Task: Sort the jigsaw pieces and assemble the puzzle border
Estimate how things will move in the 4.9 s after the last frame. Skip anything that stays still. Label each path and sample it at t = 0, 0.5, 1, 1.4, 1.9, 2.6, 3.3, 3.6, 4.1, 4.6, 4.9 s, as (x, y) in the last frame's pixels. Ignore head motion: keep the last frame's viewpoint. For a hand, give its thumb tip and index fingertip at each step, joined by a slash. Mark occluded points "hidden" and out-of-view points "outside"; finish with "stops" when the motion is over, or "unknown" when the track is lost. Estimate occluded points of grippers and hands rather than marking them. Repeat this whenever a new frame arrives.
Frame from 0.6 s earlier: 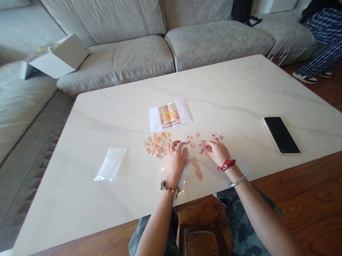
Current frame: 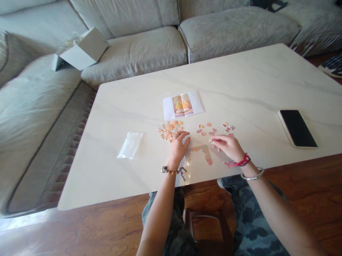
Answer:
small pastel jigsaw piece: (211, 140) (194, 156) (188, 167) (189, 162) (189, 162) (189, 161) stops
left hand: (188, 138)/(190, 135) (190, 160)/(192, 157) (188, 171)/(186, 168) (186, 165)/(186, 156) (186, 166)/(187, 162) (186, 171)/(191, 163) (188, 162)/(190, 159) (188, 161)/(189, 159) (187, 160)/(189, 158) (178, 158)/(180, 156) (177, 160)/(179, 158)
right hand: (213, 142)/(210, 140) (198, 162)/(195, 158) (190, 169)/(188, 167) (192, 163)/(194, 161) (193, 162)/(191, 163) (193, 159)/(193, 161) (193, 160)/(192, 160) (194, 160)/(192, 160) (229, 139)/(228, 139) (229, 146)/(228, 143) (232, 146)/(232, 143)

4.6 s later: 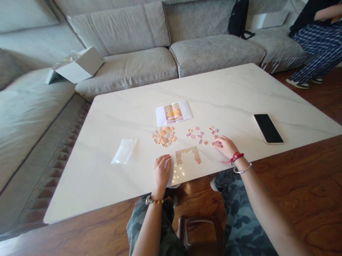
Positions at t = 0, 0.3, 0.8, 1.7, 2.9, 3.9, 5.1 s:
pink-orange jigsaw piece: (214, 144) (216, 144) (214, 147) (217, 143) (182, 165) stops
left hand: (170, 160)/(172, 158) (169, 162)/(171, 160) (171, 161)/(174, 159) (170, 161)/(173, 159) (176, 169)/(180, 164) (175, 168)/(180, 164) (180, 154)/(183, 153)
right hand: (215, 146)/(214, 145) (218, 146)/(217, 144) (215, 148)/(214, 145) (216, 143)/(217, 143) (183, 165)/(182, 166) (186, 166)/(184, 168) (218, 135)/(217, 133)

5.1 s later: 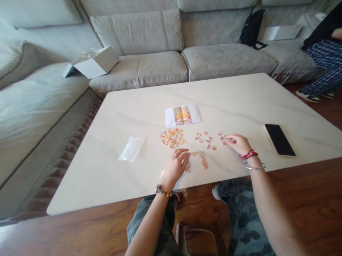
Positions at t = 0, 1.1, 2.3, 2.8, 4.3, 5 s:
pink jigsaw piece: (224, 143) (222, 143) (223, 147) (223, 147) (220, 148) (214, 149)
left hand: (188, 157)/(191, 156) (188, 143)/(191, 143) (187, 145)/(190, 146) (187, 147)/(190, 147) (186, 149)/(189, 149) (187, 150)/(190, 150)
right hand: (227, 142)/(226, 140) (223, 146)/(224, 145) (223, 149)/(221, 147) (224, 149)/(221, 146) (222, 149)/(222, 150) (214, 150)/(215, 148)

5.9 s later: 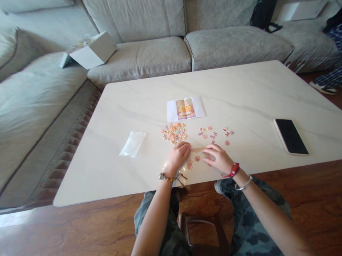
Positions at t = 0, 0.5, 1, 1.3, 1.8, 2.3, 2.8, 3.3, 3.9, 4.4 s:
pink jigsaw piece: (197, 159) (198, 158) (199, 162) (196, 168) (195, 171) (194, 171) (191, 169) stops
left hand: (189, 148)/(192, 148) (188, 150)/(191, 149) (187, 154)/(190, 153) stops
right hand: (204, 159)/(201, 153) (200, 159)/(197, 161) (201, 161)/(200, 163) (198, 168)/(196, 169) (196, 171)/(196, 173) (196, 171)/(195, 170) (194, 172)/(190, 170) (194, 173)/(195, 175) (194, 170)/(194, 170) (191, 172)/(190, 171)

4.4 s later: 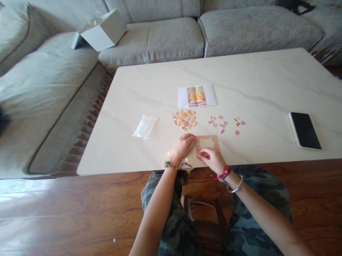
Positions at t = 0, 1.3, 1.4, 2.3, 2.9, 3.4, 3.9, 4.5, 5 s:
pink and purple jigsaw piece: hidden hidden hidden (241, 123) (236, 124) (235, 119) (233, 135) (228, 144) (235, 133)
right hand: (199, 156)/(198, 156) (201, 159)/(199, 159) (206, 157)/(205, 157) (235, 135)/(235, 134) (237, 126)/(236, 126) (234, 120)/(235, 121) (232, 138)/(232, 136) (229, 149)/(226, 145) (236, 135)/(235, 134)

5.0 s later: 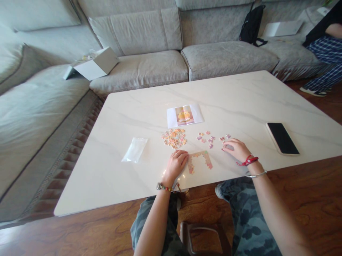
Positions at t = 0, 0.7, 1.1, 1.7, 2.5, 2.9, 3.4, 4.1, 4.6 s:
peach-pink jigsaw piece: (201, 134) (200, 135) (197, 164) (192, 175) stops
left hand: (187, 157)/(190, 156) (186, 158)/(189, 157) (189, 162)/(192, 158) (190, 165)/(192, 160) stops
right hand: (224, 148)/(224, 147) (201, 136)/(201, 138) (201, 164)/(200, 166) (195, 177)/(194, 180) (195, 180)/(189, 179) (231, 141)/(229, 140) (233, 140)/(231, 140) (235, 141)/(232, 140) (236, 136)/(234, 136)

